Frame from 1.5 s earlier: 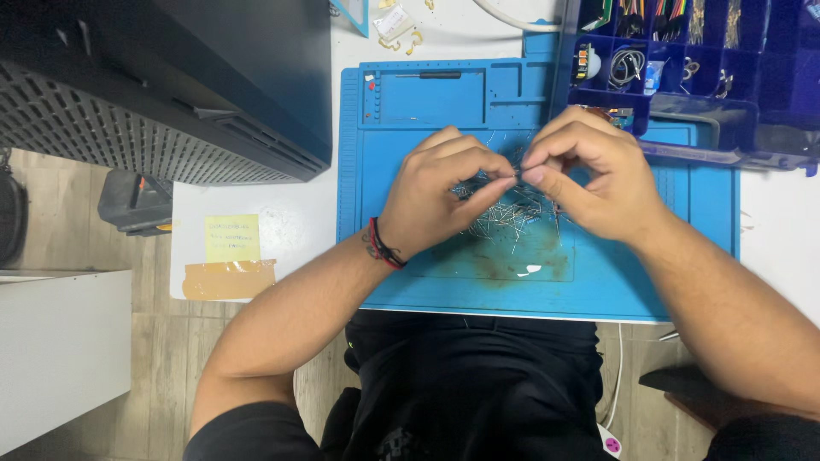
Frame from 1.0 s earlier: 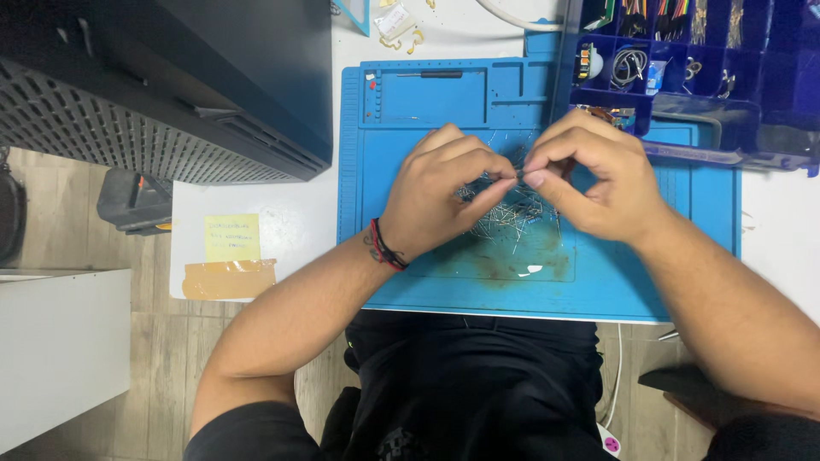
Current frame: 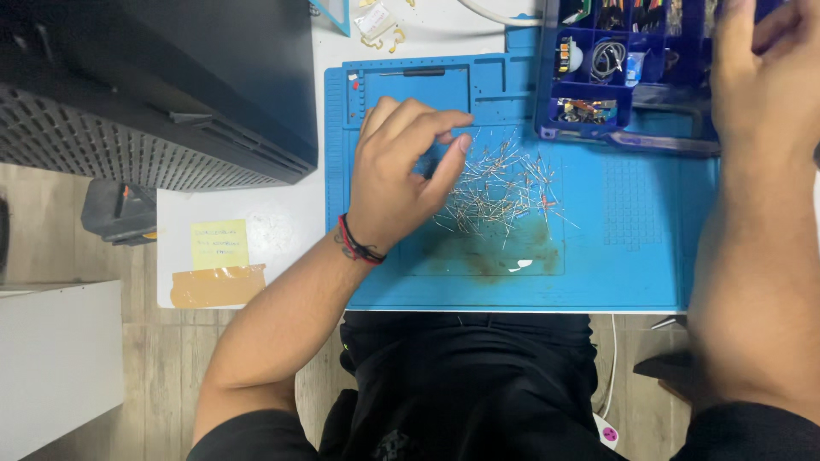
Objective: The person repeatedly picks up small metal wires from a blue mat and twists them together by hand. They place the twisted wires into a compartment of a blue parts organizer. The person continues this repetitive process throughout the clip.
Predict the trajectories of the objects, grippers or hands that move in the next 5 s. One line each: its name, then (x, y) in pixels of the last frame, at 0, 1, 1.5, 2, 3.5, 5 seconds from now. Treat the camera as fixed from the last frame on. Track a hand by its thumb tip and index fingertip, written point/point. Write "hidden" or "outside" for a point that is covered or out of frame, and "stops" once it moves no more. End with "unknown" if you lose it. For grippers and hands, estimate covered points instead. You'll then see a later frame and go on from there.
thin silver wire piece: hidden hidden (487, 156) (503, 165) (507, 167) hidden
left hand: (463, 136)/(470, 122) (459, 167)/(444, 168) (479, 159)/(470, 161) (498, 174)/(498, 163) (494, 170)/(502, 166) (433, 162)/(463, 136)
right hand: outside/(762, 38) (547, 125)/(538, 114) (519, 153)/(514, 132) (506, 171)/(514, 162) (519, 156)/(517, 163) outside/(774, 36)

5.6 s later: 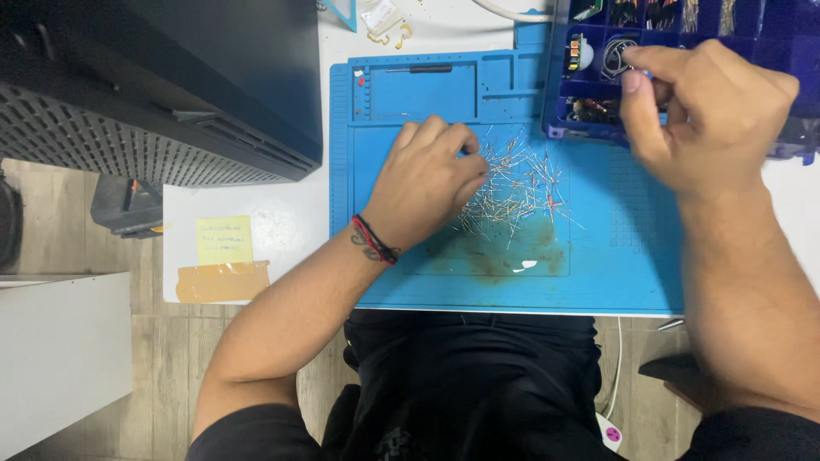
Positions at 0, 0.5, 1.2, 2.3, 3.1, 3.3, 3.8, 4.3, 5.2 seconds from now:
thin silver wire piece: hidden (500, 161) (509, 163) (510, 173) (509, 175) (507, 176) (510, 178) (509, 185) (512, 188)
left hand: (487, 173)/(471, 179) (492, 161)/(489, 164) (506, 176)/(504, 158) (503, 172)/(506, 174) (507, 178)/(500, 179) (502, 176)/(496, 179) (508, 184)/(493, 183) (508, 189)/(496, 187) (504, 189)/(497, 190)
right hand: (638, 64)/(631, 57) (521, 163)/(535, 138) (517, 154)/(520, 154) (519, 167)/(520, 165) (515, 169)/(517, 167) (515, 171)/(516, 170) (517, 172)/(516, 168) (519, 181)/(517, 176) (520, 184)/(521, 182)

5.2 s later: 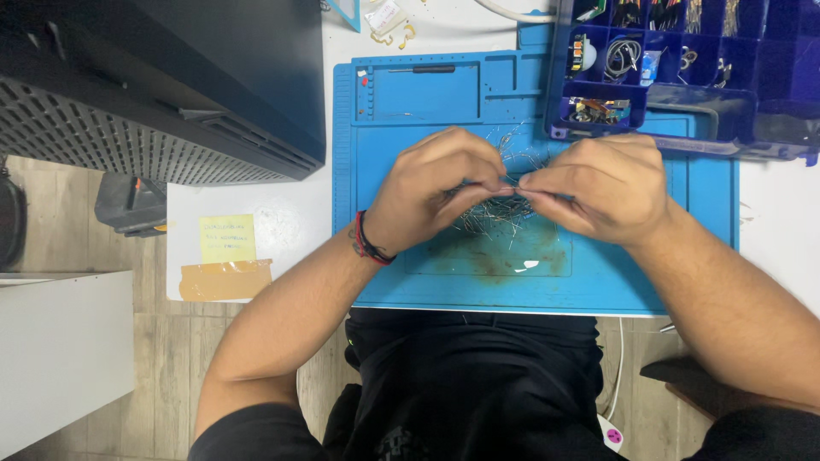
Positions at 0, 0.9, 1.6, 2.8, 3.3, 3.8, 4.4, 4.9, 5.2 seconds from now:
thin silver wire piece: (515, 188) (519, 182) (521, 188) (514, 172) (514, 173) (519, 175) outside hidden hidden
left hand: (506, 190)/(500, 191) (507, 185)/(519, 184) (514, 203)/(514, 190) (507, 180)/(515, 166) (504, 174)/(514, 169) (505, 178)/(510, 173) (496, 153)/(493, 123) (485, 169)/(476, 146) (479, 179)/(474, 156)
right hand: (523, 184)/(523, 182) (527, 171)/(528, 173) (521, 193)/(531, 182) (520, 168)/(525, 162) (517, 169)/(522, 164) (529, 170)/(530, 169) outside/(768, 7) outside/(740, 14) outside/(738, 29)

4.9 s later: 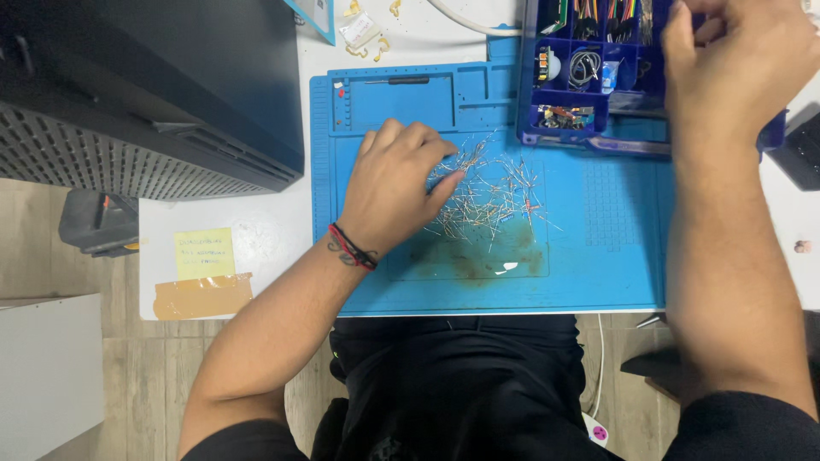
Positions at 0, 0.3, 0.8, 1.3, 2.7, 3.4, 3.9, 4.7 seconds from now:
left hand: (462, 176)/(453, 153) (457, 186)/(451, 163) (444, 166)/(434, 173) (458, 171)/(451, 175) (478, 177)/(480, 166) (479, 172)/(489, 169) (478, 178)/(482, 179) (483, 189)/(476, 192)
right hand: (683, 10)/(687, 27) (671, 5)/(686, 41) (486, 179)/(477, 149) (474, 179)/(471, 161) (490, 162)/(493, 158) (493, 159)/(496, 166) (495, 161)/(496, 163) (493, 167)/(497, 172)

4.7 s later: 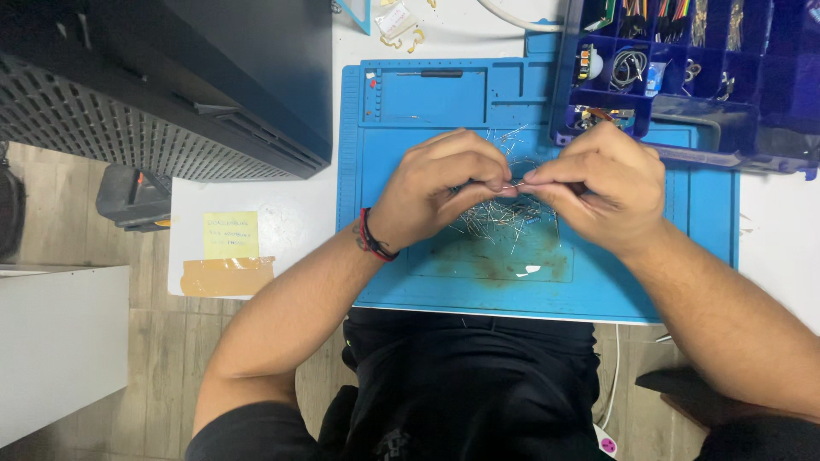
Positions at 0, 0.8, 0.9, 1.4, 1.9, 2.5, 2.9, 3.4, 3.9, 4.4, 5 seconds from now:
thin silver wire piece: (518, 183) (525, 183) (525, 183) (521, 189) (516, 182) (521, 183) (519, 182) (523, 174) (733, 12) hidden hidden
left hand: (513, 190)/(505, 192) (512, 192)/(519, 186) (510, 191)/(519, 186) (516, 190)/(527, 188) (519, 194)/(528, 172) (513, 185)/(518, 184) (508, 180)/(518, 180) (513, 182)/(509, 173) (505, 160)/(502, 141) (480, 171)/(479, 142) (499, 172)/(494, 172)
right hand: (524, 168)/(528, 173) (521, 186)/(537, 172) (521, 184)/(535, 175) (525, 178)/(528, 182) (528, 175)/(531, 176) (527, 175)/(534, 174) (524, 176)/(529, 181) (534, 170)/(543, 168) (742, 24)/(740, 32) (715, 38)/(726, 8) (614, 92)/(610, 62)

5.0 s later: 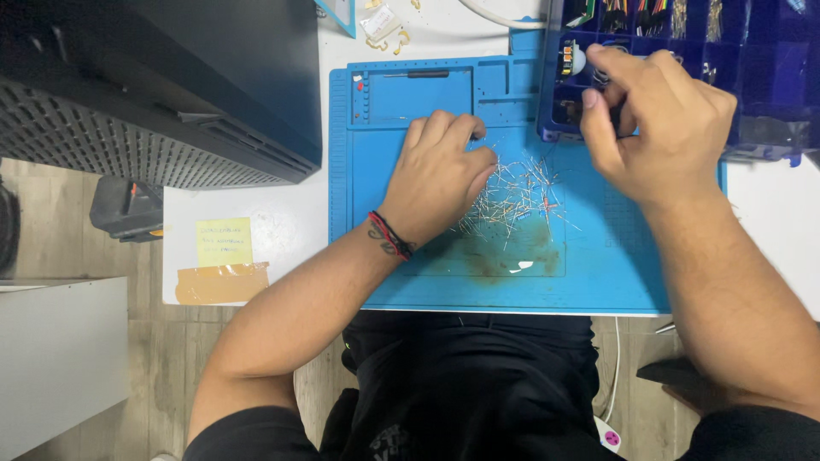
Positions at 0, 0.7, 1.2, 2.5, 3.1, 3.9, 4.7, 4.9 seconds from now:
thin silver wire piece: hidden hidden hidden (614, 74) (503, 161) (504, 167) (616, 57) outside
left hand: (490, 170)/(484, 169) (462, 159)/(463, 144) (481, 175)/(472, 155) (489, 157)/(491, 156) (503, 180)/(501, 157) (490, 172)/(502, 168) (456, 128)/(459, 120) (463, 127)/(466, 125)
right hand: (599, 86)/(593, 56) (499, 130)/(505, 148) (488, 144)/(504, 150) (615, 75)/(618, 66) (512, 156)/(523, 161) (512, 163)/(522, 162) (622, 50)/(639, 67) (721, 5)/(733, 23)

